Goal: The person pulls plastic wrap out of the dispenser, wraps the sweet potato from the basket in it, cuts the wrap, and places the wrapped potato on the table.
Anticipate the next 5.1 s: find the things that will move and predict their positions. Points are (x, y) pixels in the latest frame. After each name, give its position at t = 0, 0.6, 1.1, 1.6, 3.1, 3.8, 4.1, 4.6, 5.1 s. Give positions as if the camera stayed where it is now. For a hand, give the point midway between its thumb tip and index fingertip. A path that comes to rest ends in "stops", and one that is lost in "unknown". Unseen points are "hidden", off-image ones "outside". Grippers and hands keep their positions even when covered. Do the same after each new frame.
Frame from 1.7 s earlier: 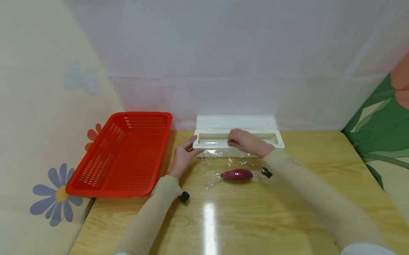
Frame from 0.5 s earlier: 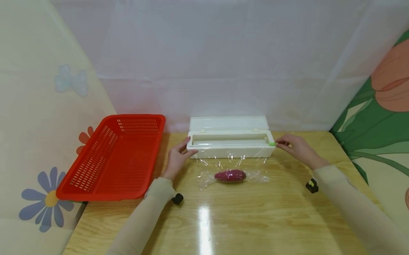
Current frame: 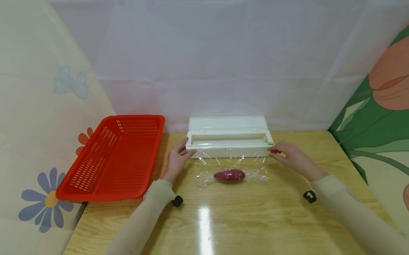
left hand: (185, 144) (191, 153) (217, 173) (220, 175) (217, 179) (219, 180) (217, 179) (217, 176) (215, 180)
right hand: (263, 154) (244, 171) (232, 176) (231, 175) (231, 178) (234, 180) (233, 180) (235, 177) (233, 181)

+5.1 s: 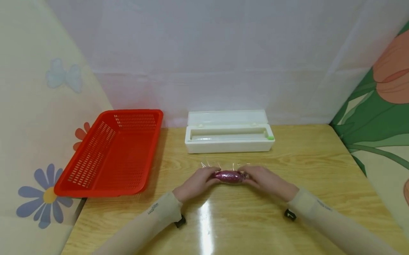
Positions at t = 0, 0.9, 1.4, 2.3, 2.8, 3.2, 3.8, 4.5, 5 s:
purple sweet potato in plastic wrap: (229, 176) (230, 168) (229, 165) (230, 166) (230, 167) (232, 169) (232, 165) (232, 167) (229, 171)
left hand: (214, 176) (217, 166) (214, 164) (211, 162) (210, 167) (213, 165) (212, 160) (216, 163) (217, 166)
right hand: (232, 176) (233, 168) (231, 164) (239, 166) (229, 168) (230, 170) (230, 169) (229, 169) (227, 171)

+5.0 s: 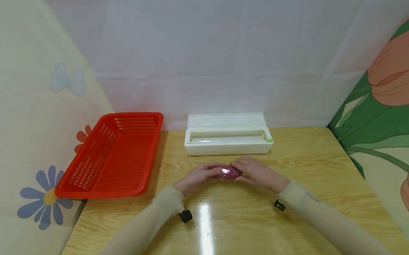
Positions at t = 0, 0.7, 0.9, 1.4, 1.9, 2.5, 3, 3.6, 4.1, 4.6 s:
right hand: (226, 172) (223, 171) (223, 170) (226, 162) (230, 162) (229, 161) (230, 172) (230, 163) (227, 165) (227, 162)

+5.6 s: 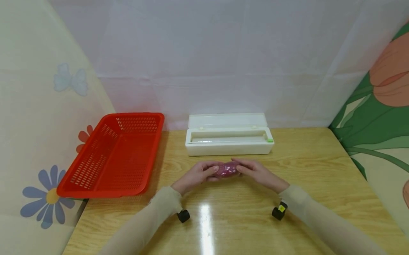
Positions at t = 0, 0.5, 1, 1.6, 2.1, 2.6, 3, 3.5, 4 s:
purple sweet potato in plastic wrap: (226, 169) (227, 169) (229, 168) (231, 171) (248, 167) (286, 158) (310, 147) stops
left hand: (215, 166) (215, 165) (218, 167) (219, 169) (213, 168) (199, 168) (192, 170) (190, 171) (189, 171)
right hand: (227, 163) (230, 162) (232, 162) (230, 172) (246, 168) (284, 160) (304, 149) stops

